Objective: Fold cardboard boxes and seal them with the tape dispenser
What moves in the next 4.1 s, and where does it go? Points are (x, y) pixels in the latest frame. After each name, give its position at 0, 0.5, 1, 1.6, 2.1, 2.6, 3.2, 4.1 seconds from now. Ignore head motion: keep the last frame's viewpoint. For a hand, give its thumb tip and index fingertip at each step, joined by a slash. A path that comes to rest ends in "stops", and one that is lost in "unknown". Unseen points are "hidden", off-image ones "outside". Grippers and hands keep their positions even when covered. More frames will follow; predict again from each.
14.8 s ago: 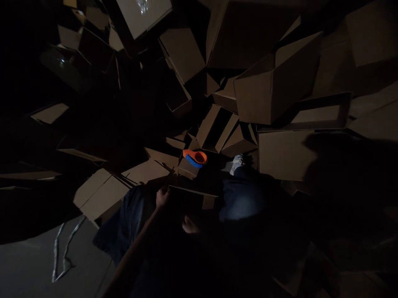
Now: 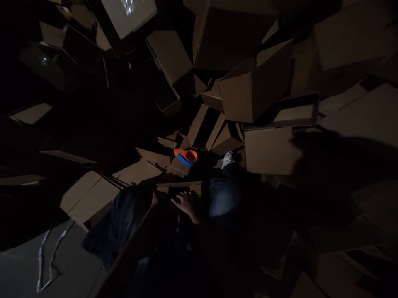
right hand: (171, 200)/(175, 199) (172, 199)/(176, 198) (173, 199)/(172, 196) (173, 200)/(173, 198) (173, 200)/(173, 199) (171, 201)/(175, 200) (181, 210)/(175, 196) unknown

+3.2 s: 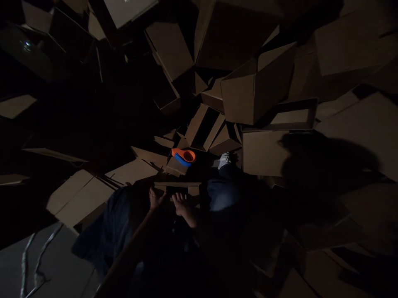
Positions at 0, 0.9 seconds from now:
left hand: (166, 191)/(155, 185) (156, 189)/(148, 176)

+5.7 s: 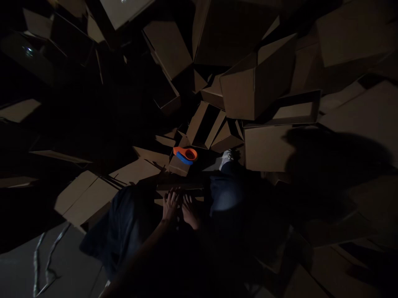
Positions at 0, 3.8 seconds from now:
left hand: (176, 203)/(180, 190) (172, 195)/(174, 189)

